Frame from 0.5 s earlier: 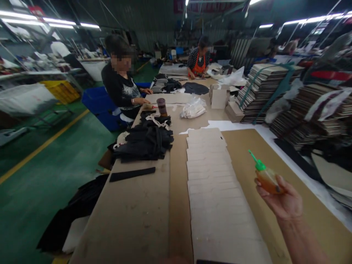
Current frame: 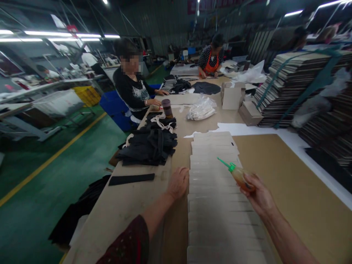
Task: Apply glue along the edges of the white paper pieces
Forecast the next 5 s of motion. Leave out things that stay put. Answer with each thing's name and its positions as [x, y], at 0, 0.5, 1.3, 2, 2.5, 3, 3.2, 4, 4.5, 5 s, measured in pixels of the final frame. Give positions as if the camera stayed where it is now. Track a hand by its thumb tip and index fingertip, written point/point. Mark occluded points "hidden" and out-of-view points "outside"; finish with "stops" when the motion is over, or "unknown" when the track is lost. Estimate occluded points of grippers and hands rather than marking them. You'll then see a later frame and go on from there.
glue bottle with green nozzle: [241, 178] [224, 167] [207, 161] [209, 162] [212, 161] [219, 161] [222, 162] [246, 163] [262, 144] [295, 114]
right hand: [244, 175]/[243, 173] [223, 164]/[226, 163] [203, 161]/[209, 157] [206, 162]/[210, 158] [209, 162]/[213, 157] [216, 161]/[220, 157] [221, 161]/[225, 157] [244, 161]/[249, 160] [267, 139]/[267, 142] [300, 110]/[293, 115]

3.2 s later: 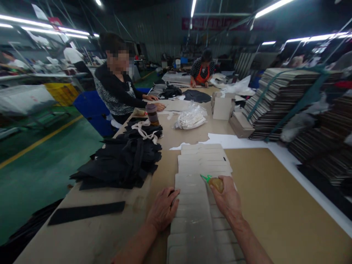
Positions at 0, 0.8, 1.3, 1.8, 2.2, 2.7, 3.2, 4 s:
glue bottle with green nozzle: [216, 184] [244, 185] [264, 165] [301, 131] [243, 183] [246, 180] [239, 176] [221, 174]
right hand: [215, 183]/[219, 178] [242, 184]/[247, 181] [270, 159]/[269, 163] [306, 127]/[299, 132] [244, 179]/[248, 181] [241, 177]/[250, 177] [234, 175]/[242, 173] [216, 173]/[222, 169]

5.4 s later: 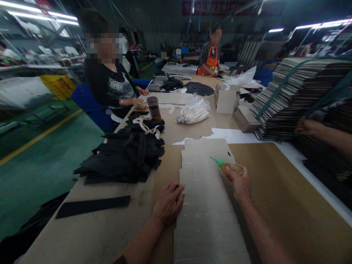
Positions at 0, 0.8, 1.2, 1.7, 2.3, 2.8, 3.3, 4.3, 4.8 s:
glue bottle with green nozzle: [230, 170] [240, 167] [232, 165] [219, 164] [207, 164] [198, 165] [212, 167] [235, 158] [224, 157]
right hand: [227, 167]/[234, 166] [235, 164]/[244, 163] [228, 164]/[236, 161] [215, 163]/[222, 160] [203, 163]/[209, 160] [195, 164]/[201, 160] [212, 164]/[216, 163] [230, 155]/[238, 155] [221, 156]/[228, 153]

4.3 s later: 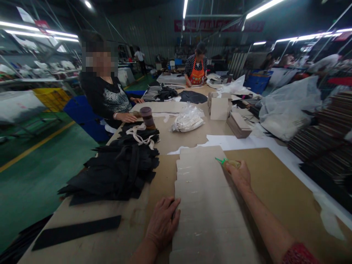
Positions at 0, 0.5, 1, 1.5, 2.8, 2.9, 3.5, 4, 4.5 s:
glue bottle with green nozzle: [232, 166] [221, 166] [213, 166] [204, 167] [229, 164] [233, 164] [235, 161] [230, 157] [223, 157]
left hand: [178, 211]/[181, 200] [177, 211]/[181, 200] [178, 212]/[182, 201] [178, 212]/[182, 201] [177, 177]/[180, 168] stops
right hand: [227, 163]/[235, 162] [218, 164]/[225, 162] [209, 165]/[216, 161] [201, 166]/[207, 163] [229, 160]/[235, 161] [232, 158]/[239, 160] [233, 157]/[240, 158] [225, 155]/[232, 155] [218, 156]/[224, 154]

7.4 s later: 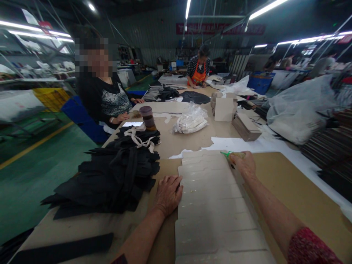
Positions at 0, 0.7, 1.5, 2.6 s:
glue bottle with green nozzle: [235, 158] [225, 155] [209, 156] [229, 163]
right hand: [232, 155]/[239, 154] [221, 155]/[228, 153] [205, 156]/[211, 153] [231, 160]/[227, 159]

